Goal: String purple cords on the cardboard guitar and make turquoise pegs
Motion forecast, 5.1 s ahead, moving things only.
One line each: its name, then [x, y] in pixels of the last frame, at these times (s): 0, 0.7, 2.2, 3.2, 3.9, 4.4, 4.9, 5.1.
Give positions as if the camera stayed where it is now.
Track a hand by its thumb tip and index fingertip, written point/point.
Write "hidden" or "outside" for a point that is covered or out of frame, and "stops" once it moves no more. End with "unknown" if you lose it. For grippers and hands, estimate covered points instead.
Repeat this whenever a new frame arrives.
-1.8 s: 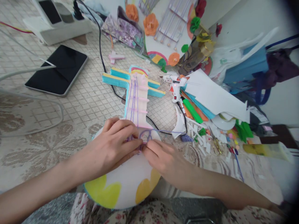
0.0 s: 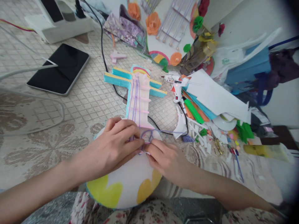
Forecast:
purple yarn cord: [147, 136] [147, 136] [148, 136] [151, 135] [158, 128] [150, 115] stops
left hand: [141, 149]/[146, 145] [141, 148]/[146, 146] [139, 149]/[146, 146] [138, 149]/[146, 146] [135, 146]/[149, 146] [137, 147]/[148, 146] [138, 145]/[150, 144] [138, 145]/[151, 143]
right hand: [149, 152]/[147, 156] [151, 157]/[147, 153] [151, 156]/[148, 155] [168, 141]/[163, 137] [175, 121]/[174, 125] [159, 91]/[158, 95] [159, 93]/[155, 91] [162, 95]/[158, 93]

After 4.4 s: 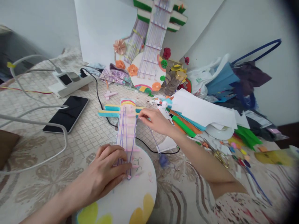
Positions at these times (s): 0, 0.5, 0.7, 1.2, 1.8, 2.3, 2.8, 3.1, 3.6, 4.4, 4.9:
purple yarn cord: [134, 140] [133, 142] [134, 142] [133, 139] [135, 136] [134, 133] stops
cardboard guitar with turquoise pegs: [122, 171] [124, 170] [124, 170] [123, 162] stops
left hand: [123, 172]/[133, 169] [124, 170]/[134, 167] [124, 170]/[135, 166] [118, 124]/[122, 121] [135, 116]/[137, 110] [129, 116]/[134, 108] [131, 118]/[134, 110] [130, 118]/[134, 111] [134, 122]/[138, 110] [128, 118]/[127, 106] [120, 109]/[118, 106]
right hand: [140, 118]/[140, 121] [142, 118]/[138, 118] [143, 121]/[139, 120] [138, 124]/[133, 129] [141, 113]/[147, 122] [149, 108]/[145, 119] [144, 111]/[143, 118] [143, 112]/[144, 119] [147, 113]/[147, 121] [149, 117]/[148, 115] [145, 120]/[145, 123]

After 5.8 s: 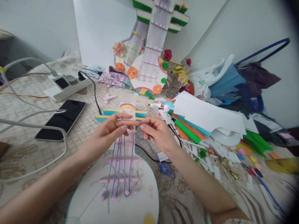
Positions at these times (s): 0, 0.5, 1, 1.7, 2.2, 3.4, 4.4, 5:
left hand: [128, 125]/[132, 118] [131, 135]/[135, 121] [131, 133]/[137, 118] [128, 127]/[134, 115] [131, 131]/[135, 114] [127, 125]/[134, 113] [134, 138]/[138, 113] [132, 133]/[139, 115]
right hand: [140, 125]/[141, 125] [143, 125]/[144, 126] [144, 124]/[146, 125] [145, 122]/[143, 122] [145, 124]/[145, 125] [145, 120]/[144, 124] [147, 121]/[146, 123] [148, 123]/[148, 125]

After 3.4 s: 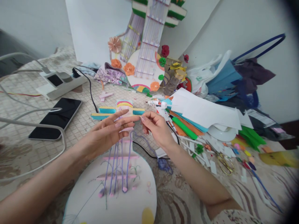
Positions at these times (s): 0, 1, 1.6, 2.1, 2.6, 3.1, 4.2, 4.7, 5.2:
left hand: [124, 123]/[131, 111] [130, 135]/[134, 110] [128, 131]/[136, 112] [122, 123]/[131, 112] [122, 123]/[127, 108] [122, 123]/[124, 113] [121, 122]/[117, 112] [110, 112]/[112, 108] [115, 107]/[116, 103]
right hand: [141, 117]/[141, 121] [143, 119]/[143, 120] [145, 120]/[145, 122] [145, 119]/[143, 122] [150, 110]/[145, 120] [147, 114]/[148, 125] [145, 114]/[145, 126] [139, 135]/[137, 134] [163, 114]/[167, 112]

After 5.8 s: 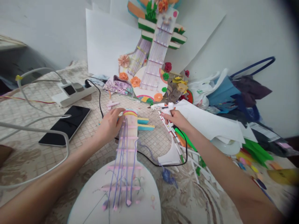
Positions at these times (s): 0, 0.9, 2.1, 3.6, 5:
purple yarn cord: [135, 148] [135, 148] [135, 148] [135, 148] [141, 151]
white hot glue gun: [164, 110] [147, 102] [143, 103] [152, 102] [162, 114]
cardboard guitar with turquoise pegs: [122, 180] [123, 177] [124, 176] [123, 176] [120, 186]
right hand: [161, 114]/[165, 122] [148, 105]/[156, 112] [146, 105]/[154, 111] [154, 105]/[158, 113] [145, 140]/[146, 139]

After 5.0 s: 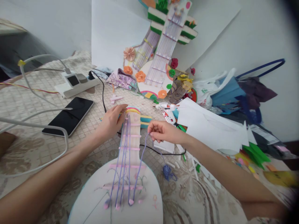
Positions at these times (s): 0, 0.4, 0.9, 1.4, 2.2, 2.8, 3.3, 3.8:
purple yarn cord: [145, 146] [140, 145] [136, 142] [138, 140] [136, 141] [137, 143] [134, 140] [133, 140]
left hand: [126, 114]/[129, 108] [125, 115]/[129, 108] [126, 115]/[130, 109] [126, 115]/[130, 112] [137, 119]/[136, 122] [139, 117]/[137, 120] [135, 113]/[133, 117] [134, 116]/[132, 118]
right hand: [149, 135]/[150, 135] [143, 125]/[143, 125] [136, 120]/[139, 120] [139, 115]/[140, 116] [142, 114]/[142, 112] [147, 129]/[146, 123] [142, 114]/[144, 115] [135, 110]/[138, 111]

